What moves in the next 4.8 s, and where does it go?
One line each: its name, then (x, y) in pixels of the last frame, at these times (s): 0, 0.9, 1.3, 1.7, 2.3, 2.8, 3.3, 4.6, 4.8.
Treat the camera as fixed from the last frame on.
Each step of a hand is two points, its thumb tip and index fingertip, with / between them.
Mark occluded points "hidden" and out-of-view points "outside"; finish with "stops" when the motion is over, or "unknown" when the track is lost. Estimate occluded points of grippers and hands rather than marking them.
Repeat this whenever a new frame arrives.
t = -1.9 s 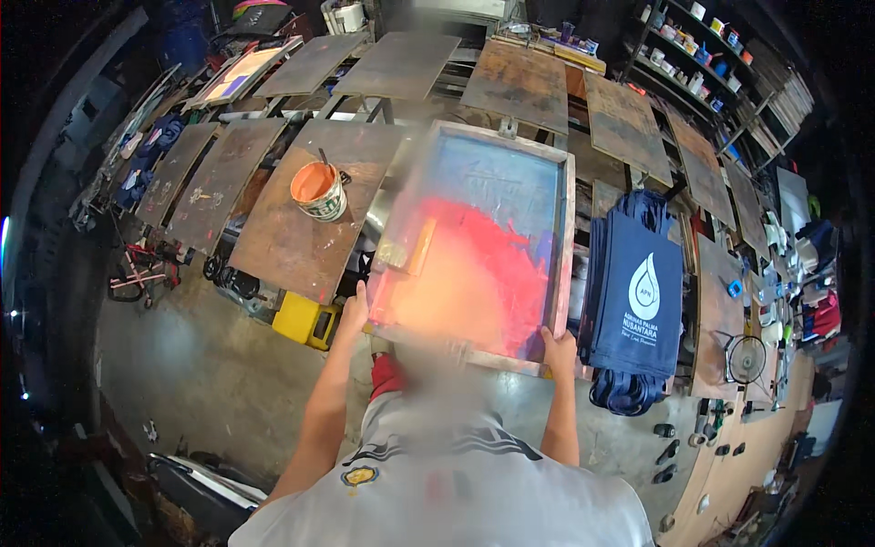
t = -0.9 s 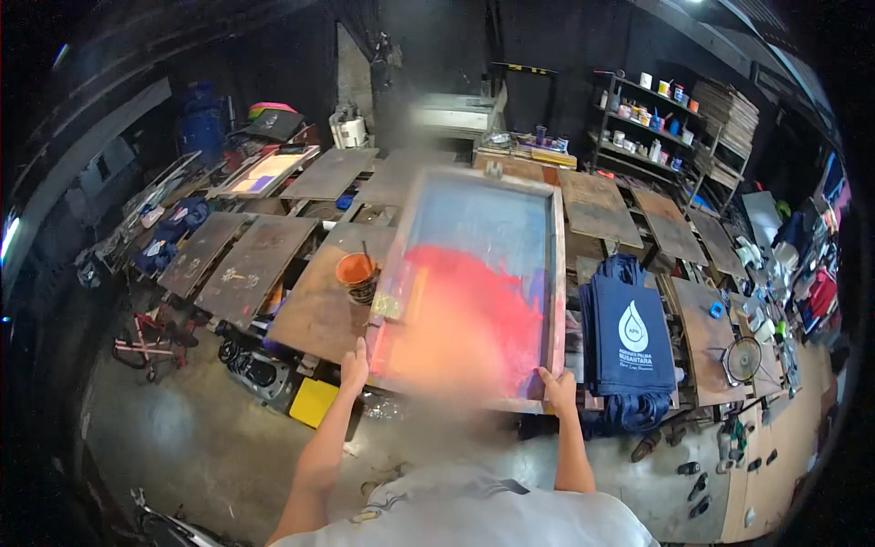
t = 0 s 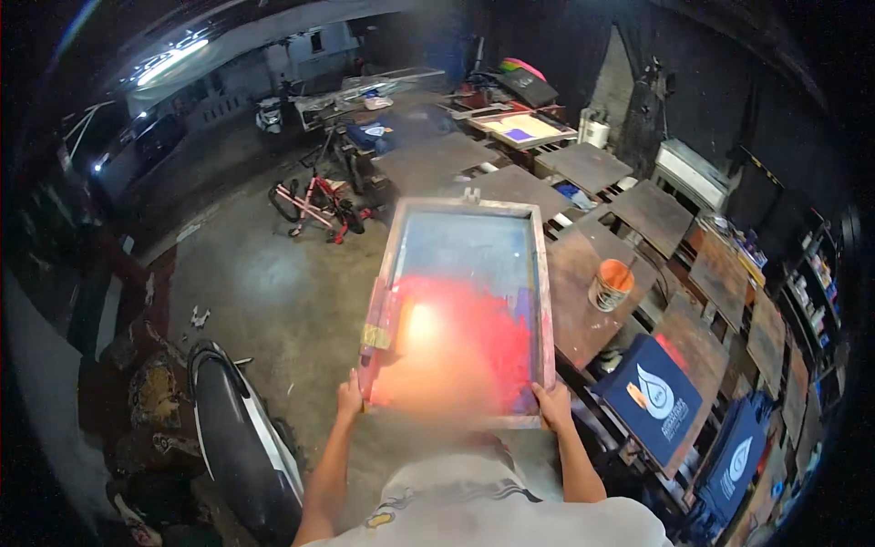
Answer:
wooden screen-printing frame with red and blue mesh: (462, 308) (407, 240) (397, 225) (403, 214) (417, 194) (443, 186) (455, 184) (444, 177) (486, 184)
left hand: (351, 368)/(360, 392) (319, 297)/(322, 323) (318, 254)/(319, 277) (327, 227)/(324, 246) (347, 198)/(344, 216) (378, 177)/(374, 194) (398, 166)/(395, 182) (386, 190)/(392, 187) (386, 196)/(391, 193)
right hand: (534, 386)/(547, 389) (469, 302)/(483, 309) (444, 287)/(454, 297) (421, 280)/(430, 292) (426, 254)/(431, 266) (437, 225)/(444, 240) (438, 213)/(444, 232) (408, 221)/(414, 229) (405, 238)/(412, 246)

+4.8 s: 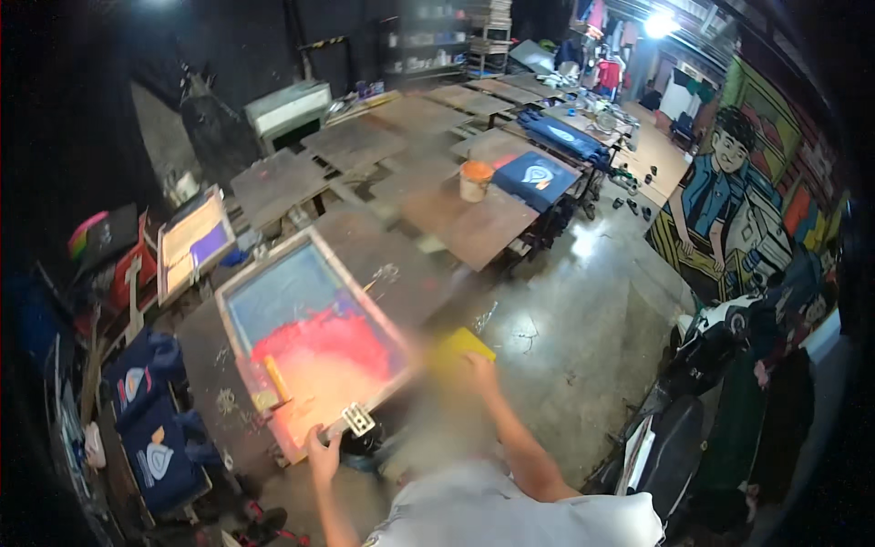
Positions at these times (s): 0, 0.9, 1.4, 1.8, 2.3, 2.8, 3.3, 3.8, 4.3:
navy tote bag with white drop logo and orange print: (535, 179) (535, 179) (535, 179) (535, 179) (535, 179) (535, 179) (534, 175) (531, 152) (543, 154)
left hand: (335, 432)/(319, 427) (607, 299)/(602, 284) (616, 229)/(612, 219) (618, 218)/(612, 211) (595, 195)/(587, 193) (536, 208)/(525, 212) (524, 183)/(512, 182) (529, 128)/(513, 124) (536, 140)/(531, 138)
right hand: (457, 363)/(461, 356) (649, 321)/(655, 316) (645, 256)/(654, 254) (647, 231)/(653, 230) (624, 192)/(625, 187) (590, 180)/(588, 175) (557, 167)/(553, 162) (555, 155)/(553, 156) (554, 150)/(549, 146)

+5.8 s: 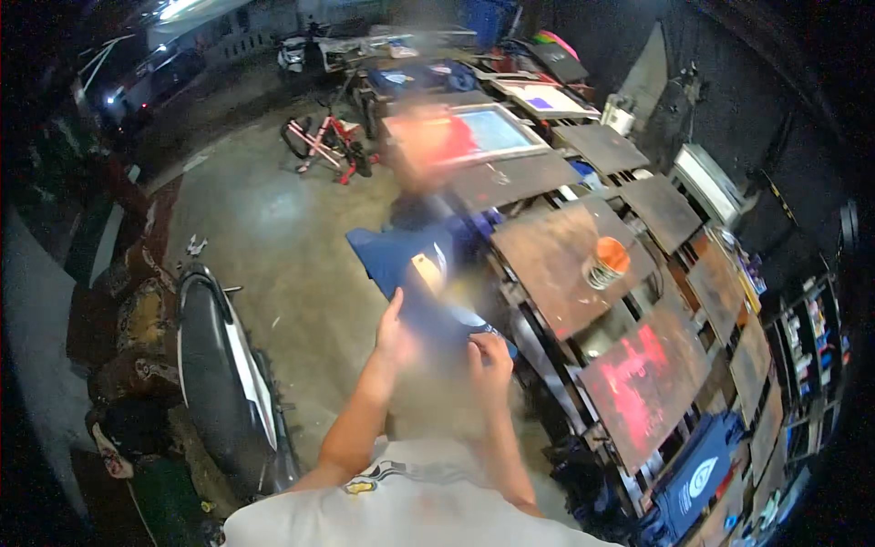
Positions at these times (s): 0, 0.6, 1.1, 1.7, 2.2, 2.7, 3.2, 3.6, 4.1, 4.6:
navy tote bag with white drop logo and orange print: (431, 290) (365, 248) (372, 215) (303, 183) (286, 182) (274, 136) (293, 122) (308, 101) (327, 87) (378, 61)
left hand: (399, 289)/(424, 283) (329, 234)/(352, 223) (324, 218)/(341, 211) (250, 182)/(256, 178) (246, 175)/(245, 172) (242, 138)/(240, 135) (263, 115)/(265, 116) (282, 94)/(284, 93) (303, 85)/(305, 86) (342, 90)/(346, 98)
right hand: (471, 346)/(474, 338) (423, 256)/(424, 255) (411, 214)/(410, 211) (348, 164)/(348, 163) (318, 157)/(318, 159) (306, 121)/(306, 124) (318, 110)/(317, 112) (330, 93)/(330, 94) (345, 75)/(345, 77) (395, 45)/(400, 46)

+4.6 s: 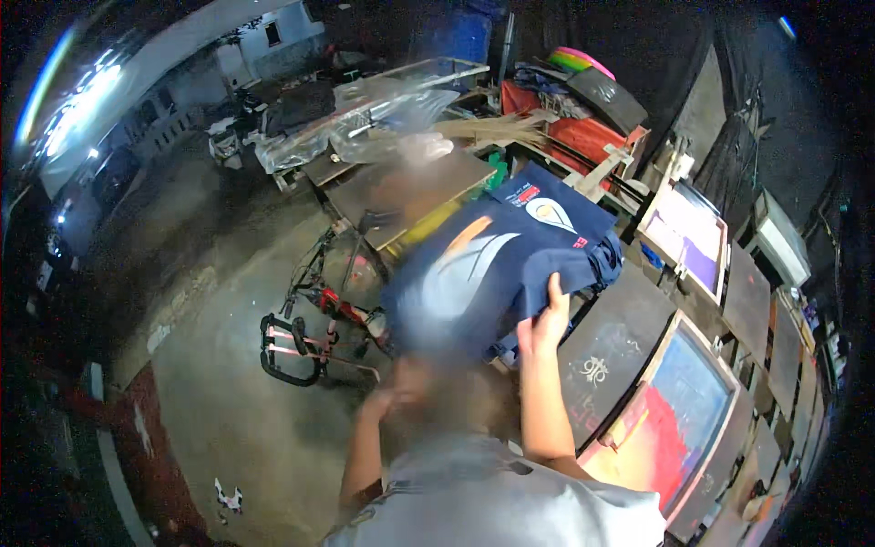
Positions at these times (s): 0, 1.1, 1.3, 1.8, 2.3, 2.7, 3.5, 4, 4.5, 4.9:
navy tote bag with white drop logo and orange print: (472, 280) (481, 247) (470, 224) (459, 214) (482, 277) stops
left hand: (402, 373)/(407, 366) (425, 225)/(433, 221) (417, 198)/(423, 194) (417, 173)/(428, 175) (464, 238)/(473, 224) (463, 238)/(472, 222) (497, 276)/(505, 255) (476, 262)/(482, 251) (401, 248)/(403, 248) (397, 273)/(398, 273)
right hand: (555, 275)/(554, 260) (585, 289)/(592, 289) (568, 263)/(572, 266) (565, 260)/(573, 263) (553, 291)/(564, 295) (549, 289)/(568, 291) (517, 278)/(543, 271) (512, 277)/(536, 268) (433, 292)/(443, 284) (446, 278)/(450, 284)

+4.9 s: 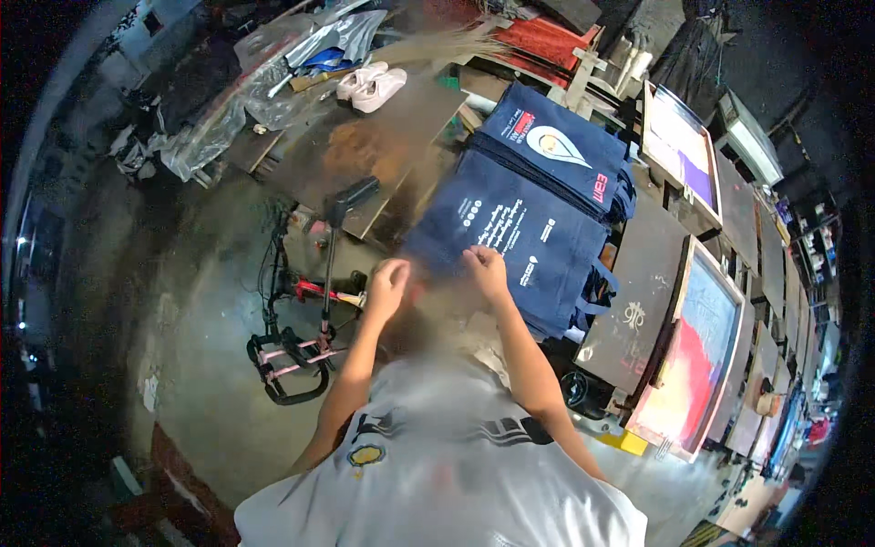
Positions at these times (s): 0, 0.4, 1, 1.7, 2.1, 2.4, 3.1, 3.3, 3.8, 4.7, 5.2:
left hand: (406, 269)/(404, 265) (424, 300)/(421, 292) (418, 258)/(420, 241) (473, 217)/(465, 211) (466, 236)/(471, 217) (416, 244)/(425, 230) (492, 221)/(493, 216) (495, 223)/(497, 215) (416, 247)/(424, 234) (447, 219)/(445, 214) (489, 223)/(490, 214)
right hand: (463, 254)/(468, 258) (468, 241)/(475, 256) (476, 254)/(474, 247) (466, 254)/(486, 240) (481, 253)/(503, 239) (483, 254)/(500, 242) (480, 259)/(485, 236) (472, 260)/(474, 247) (478, 246)/(482, 245) (478, 243)/(483, 242) (466, 253)/(469, 246)

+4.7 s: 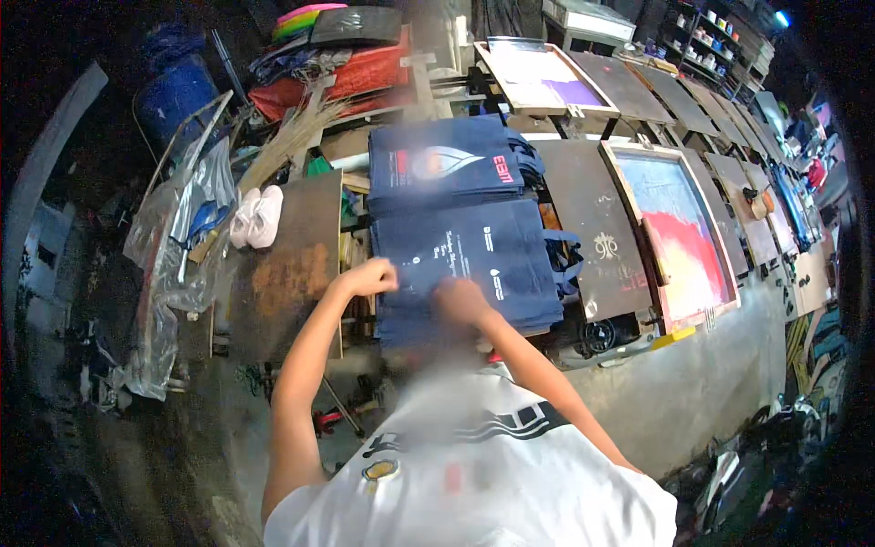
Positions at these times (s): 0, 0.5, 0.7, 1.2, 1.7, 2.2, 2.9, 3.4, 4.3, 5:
left hand: (397, 291)/(392, 288) (433, 269)/(428, 261) (405, 319)/(404, 304) (388, 332)/(390, 319) (431, 268)/(429, 264) (434, 269)/(432, 262) (378, 323)/(387, 314) (375, 327)/(382, 316) (422, 258)/(418, 262) (421, 254)/(413, 263)
right hand: (437, 292)/(440, 288) (432, 308)/(431, 300) (438, 302)/(439, 298) (435, 288)/(437, 285) (442, 287)/(443, 281) (424, 334)/(423, 327) (451, 288)/(454, 286) (449, 292)/(454, 290) (442, 297)/(449, 292) (418, 333)/(430, 323)

